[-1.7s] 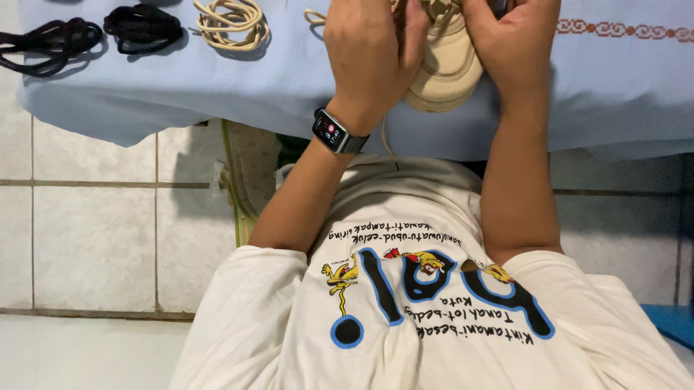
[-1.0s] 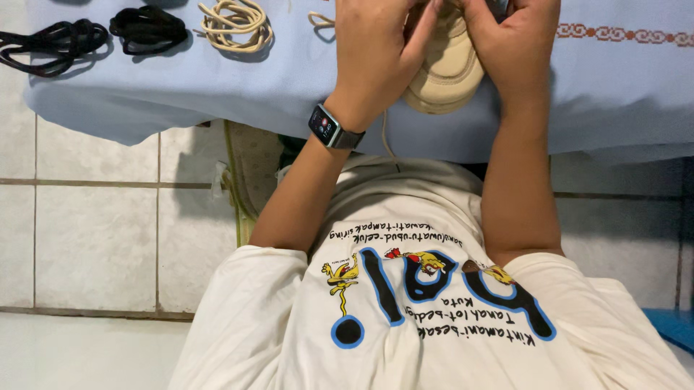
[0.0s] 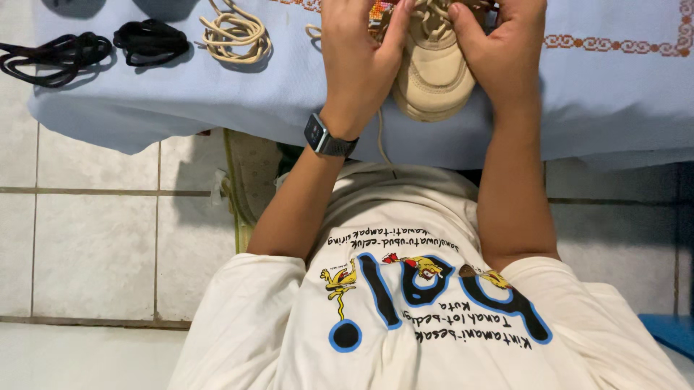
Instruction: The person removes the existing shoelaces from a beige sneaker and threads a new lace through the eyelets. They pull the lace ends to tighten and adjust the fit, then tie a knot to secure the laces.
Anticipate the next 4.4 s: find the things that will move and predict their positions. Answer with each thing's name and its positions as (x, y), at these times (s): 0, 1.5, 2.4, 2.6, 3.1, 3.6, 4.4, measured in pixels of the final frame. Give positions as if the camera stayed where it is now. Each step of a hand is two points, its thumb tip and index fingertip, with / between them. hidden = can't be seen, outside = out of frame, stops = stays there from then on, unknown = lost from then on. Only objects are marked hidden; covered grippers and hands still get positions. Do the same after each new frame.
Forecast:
beige sneaker: (434, 49) (444, 105) (432, 95) (431, 94) (435, 92) (431, 95) (442, 102)
beige sneaker's shoelace: (433, 19) (445, 65) (409, 72) (391, 65) (417, 69) (402, 67) (444, 65)
left hand: (408, 0)/outside (437, 76)/(429, 65) (372, 73)/(359, 68) (331, 60)/(320, 56) (396, 79)/(375, 46) (364, 70)/(351, 60) (435, 81)/(445, 44)
right hand: (457, 10)/outside (461, 70)/(463, 54) (470, 73)/(464, 60) (470, 72)/(464, 59) (472, 72)/(464, 57) (469, 76)/(461, 60) (456, 84)/(456, 63)

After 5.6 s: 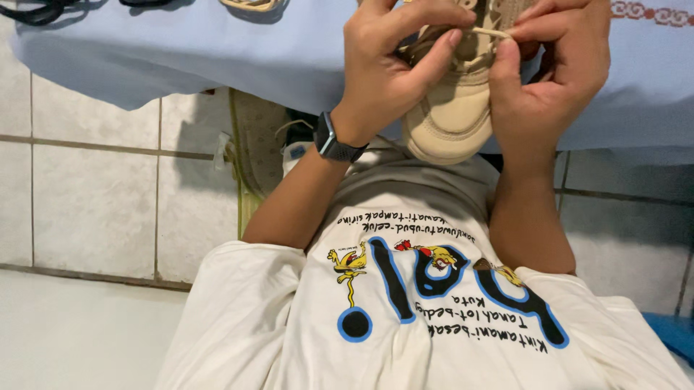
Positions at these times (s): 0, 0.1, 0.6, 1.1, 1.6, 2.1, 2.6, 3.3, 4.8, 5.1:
beige sneaker: (464, 69) (461, 69) (446, 69) (423, 64) (420, 65) (417, 62) stops
beige sneaker's shoelace: (486, 32) (483, 29) (454, 34) (428, 22) (416, 27) (427, 22) (415, 21) (428, 13) (421, 27) (440, 14)
left hand: (450, 33)/(459, 15) (450, 32)/(456, 14) (436, 46)/(432, 20) (396, 43)/(391, 25) (392, 41)/(389, 24) (390, 38)/(389, 20) (387, 39)/(384, 20) (385, 40)/(382, 24) stops
right hand: (503, 41)/(513, 42) (505, 44)/(508, 35) (458, 33)/(475, 27) (455, 8)/(458, 6) (424, 16)/(433, 16) (410, 30)/(423, 17) (428, 10)/(441, 11) (422, 18)/(432, 0) (445, 15)/(443, 5) (475, 3)/outside

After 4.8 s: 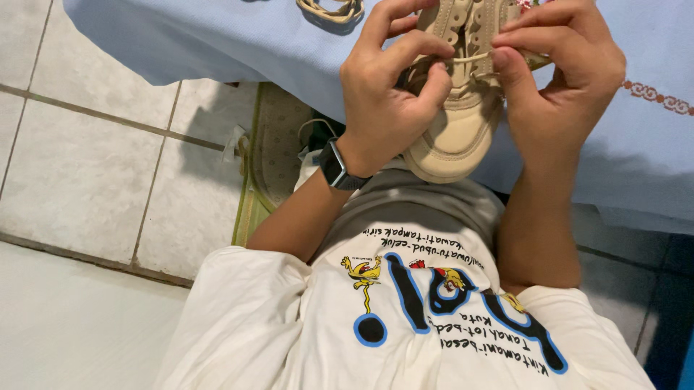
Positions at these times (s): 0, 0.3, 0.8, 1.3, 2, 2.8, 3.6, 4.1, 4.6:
beige sneaker's shoelace: (475, 58) (488, 51) (505, 50) (469, 58) (510, 40) hidden (462, 62) (509, 42) (533, 39)
right hand: (497, 53)/(500, 44) (521, 49)/(525, 39) (554, 35)/(560, 18) (487, 71)/(482, 52) (570, 41)/(571, 34) unknown

